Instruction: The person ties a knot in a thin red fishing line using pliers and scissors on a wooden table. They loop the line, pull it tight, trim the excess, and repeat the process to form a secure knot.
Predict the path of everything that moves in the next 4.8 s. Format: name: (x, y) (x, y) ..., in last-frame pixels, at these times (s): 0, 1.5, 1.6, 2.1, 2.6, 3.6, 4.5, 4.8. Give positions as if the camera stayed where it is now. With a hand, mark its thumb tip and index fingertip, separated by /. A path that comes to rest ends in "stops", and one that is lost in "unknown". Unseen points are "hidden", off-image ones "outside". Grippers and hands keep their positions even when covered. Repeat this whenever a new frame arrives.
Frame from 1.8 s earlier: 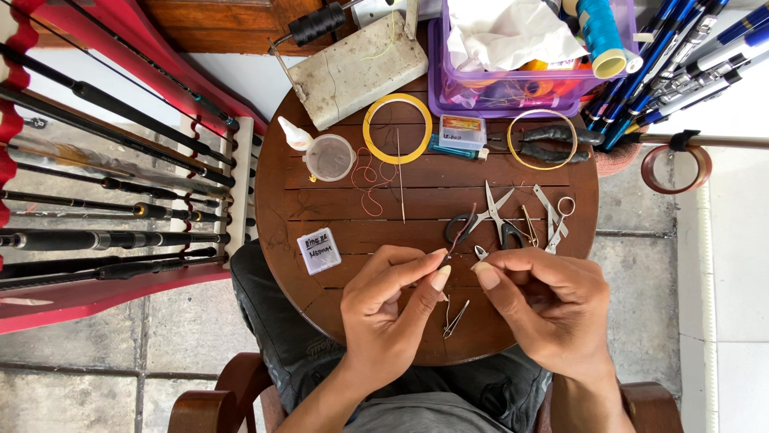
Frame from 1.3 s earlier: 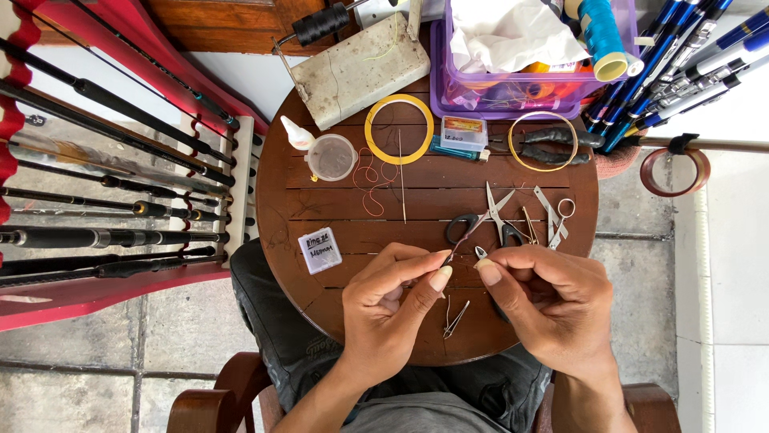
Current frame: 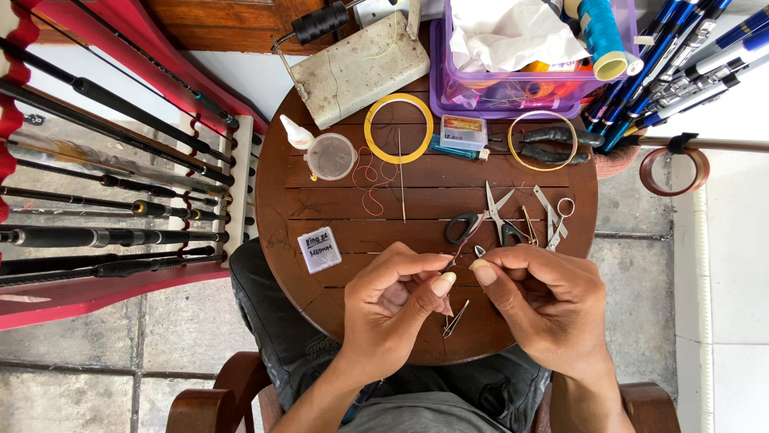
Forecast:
blue fishing rod with red tip line: (451, 263) (450, 269) (449, 268) (448, 269) (452, 269) (446, 259) (434, 268) (405, 237)
left hand: (445, 284)/(450, 261) (446, 286)/(442, 278) (444, 286)/(442, 278) (437, 284)/(450, 276) (446, 285)/(460, 277) (453, 272)/(453, 270) (448, 275)/(448, 275) (416, 256)/(416, 251)
right hand: (480, 268)/(484, 274) (478, 271)/(483, 280) (481, 272)/(485, 278) (484, 272)/(486, 276) (482, 270)/(487, 276) (472, 273)/(478, 276) (445, 272)/(438, 265) (461, 306)/(470, 293)

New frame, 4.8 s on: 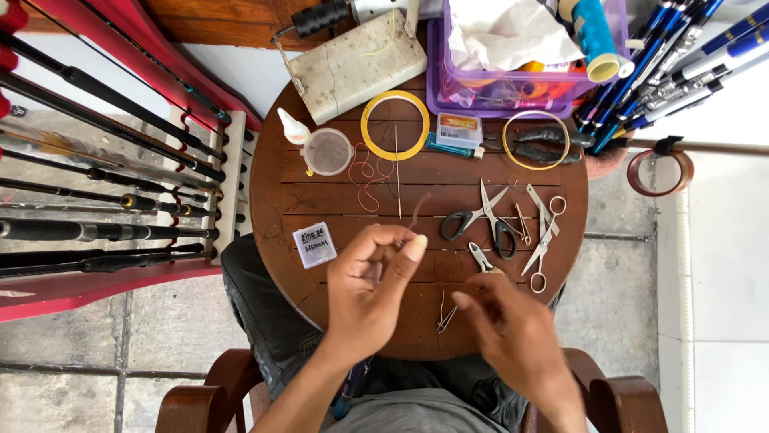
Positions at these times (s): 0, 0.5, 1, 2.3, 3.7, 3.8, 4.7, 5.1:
blue fishing rod with red tip line: (407, 231) (379, 223) (385, 225) (387, 230) (408, 238) stops
silver nail clipper: (446, 315) (449, 314) hidden (494, 176) stops
gold nail clipper: (519, 225) (519, 225) hidden (535, 197) (440, 246) (441, 246) (439, 258) (436, 259)
left hand: (418, 249)/(418, 245) (391, 241)/(390, 235) (400, 240)/(401, 236) (403, 242)/(401, 238) (418, 249)/(417, 247) stops
right hand: (459, 301)/(468, 289) (435, 311)/(465, 301) (504, 194)/(519, 208) (557, 195)/(553, 194) (445, 284)/(481, 242) (444, 284)/(480, 240) (446, 289)/(473, 257) (443, 287)/(467, 260)

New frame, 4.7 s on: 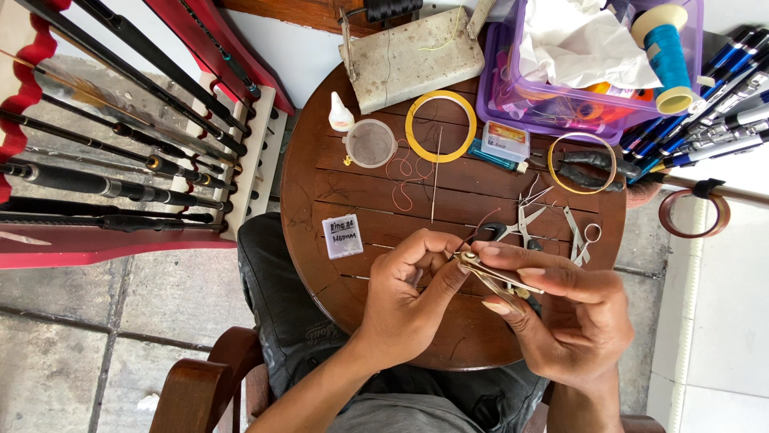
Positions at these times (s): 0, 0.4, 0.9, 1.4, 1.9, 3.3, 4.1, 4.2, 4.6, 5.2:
blue fishing rod with red tip line: (457, 250) (456, 249) (430, 224) (466, 249) (461, 269) (478, 270) (481, 275) (482, 275) (487, 277) (489, 277)
gold nail clipper: (495, 274) (491, 275) (494, 288) (497, 318) stops
left hand: (468, 264)/(468, 257) (466, 262)/(469, 254) (439, 245)/(437, 238) (474, 266)/(469, 267) (478, 282)/(470, 260) (468, 282)/(486, 286) (475, 291)/(469, 283) (474, 291)/(470, 284) (474, 289)/(478, 300) (480, 289)/(496, 285)
right hand: (496, 307)/(537, 281) (493, 304)/(531, 282) (480, 304)/(486, 262) (524, 295)/(501, 236) (502, 280)/(501, 285) (519, 282)/(524, 284) stops

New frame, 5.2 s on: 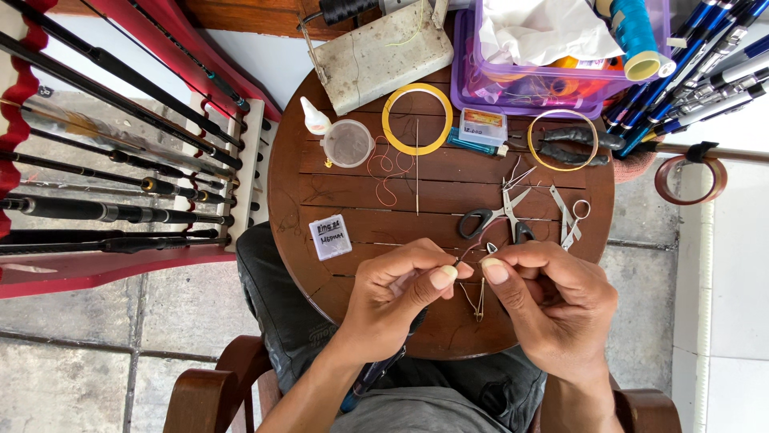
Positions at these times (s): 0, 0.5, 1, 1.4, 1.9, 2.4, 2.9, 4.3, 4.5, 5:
blue fishing rod with red tip line: (455, 262) (460, 266) (468, 277) (472, 275) (460, 267) (460, 267) (465, 269) (455, 270) stops
left hand: (447, 275)/(465, 269) (452, 281)/(452, 275) (461, 294)/(461, 286) (468, 291)/(464, 285) (461, 282)/(453, 270) (458, 286)/(455, 270) (457, 288)/(463, 274) (447, 281)/(454, 275) (445, 282)/(455, 279) (454, 289)/(456, 279)
right hand: (488, 266)/(495, 268) (485, 268)/(488, 271) (496, 259)/(496, 269) (505, 273)/(504, 278) (472, 298)/(480, 295) (494, 285)/(499, 279) (490, 282)/(492, 278) (482, 285)/(484, 275) (482, 280)/(481, 278) (478, 278)/(478, 270)

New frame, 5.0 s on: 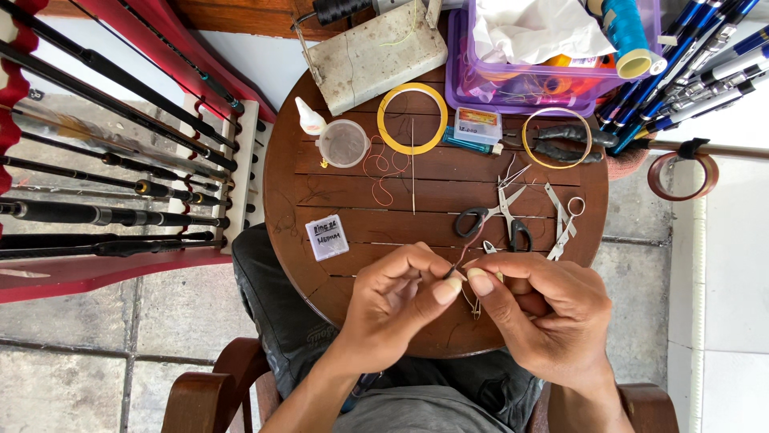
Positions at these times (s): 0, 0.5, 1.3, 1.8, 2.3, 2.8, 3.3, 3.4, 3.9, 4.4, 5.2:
left hand: (450, 287)/(452, 277) (451, 278)/(456, 267) (452, 273)/(447, 257) (451, 278)/(458, 269) (453, 279)/(444, 249) (451, 279)/(452, 260) (449, 285)/(449, 257) (450, 285)/(452, 265) (442, 276)/(450, 263) (447, 282)/(449, 264) (442, 267)/(467, 263)
right hand: (474, 276)/(474, 268) (478, 275)/(477, 269) (478, 269)/(480, 265) (475, 269)/(476, 264) (478, 271)/(479, 268) (481, 272)/(482, 269) (471, 285)/(468, 276) (469, 288)/(466, 279) (478, 284)/(471, 271) (471, 276)/(474, 270) (480, 267)/(488, 262)

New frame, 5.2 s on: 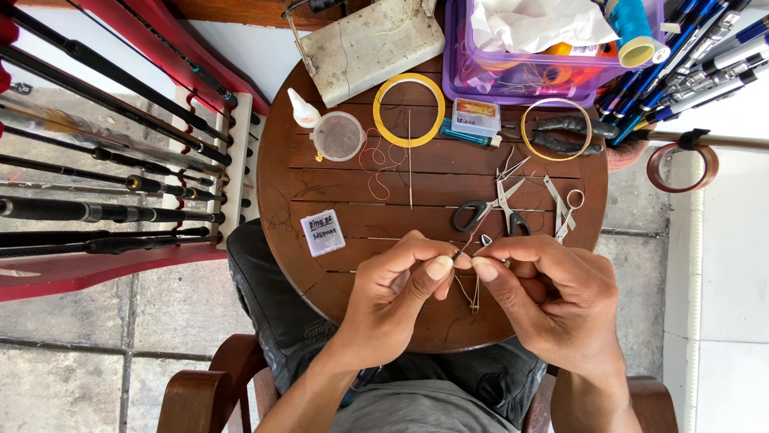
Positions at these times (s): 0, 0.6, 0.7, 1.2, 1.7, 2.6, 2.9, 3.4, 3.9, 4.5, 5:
blue fishing rod with red tip line: (455, 256) (456, 255) (455, 257) (457, 258) (461, 253) (429, 213) (390, 208) (303, 203) (298, 198) (300, 198) (392, 209)
long thin metal needle: (410, 159) (410, 159) (410, 159) (410, 159) (410, 159) (410, 159) (410, 159) (410, 153) (378, 155) (376, 158) (446, 225)
left hand: (440, 265)/(466, 261) (450, 274)/(460, 256) (451, 270)/(450, 261) (445, 267)/(463, 270) (455, 265)/(461, 270) (451, 221)/(448, 214) (410, 213)/(408, 205) (315, 194)/(318, 192) (313, 188)/(313, 185) (316, 189)/(316, 185) (404, 216)/(407, 213)
right hand: (479, 265)/(487, 260) (482, 267)/(484, 260) (483, 265)/(481, 264) (480, 266)/(479, 260) (470, 254)/(470, 247) (478, 211)/(458, 190) (440, 167)/(418, 166) (413, 159)/(418, 160) (390, 158)/(389, 159) (389, 162)/(386, 160) (489, 252)/(497, 247)

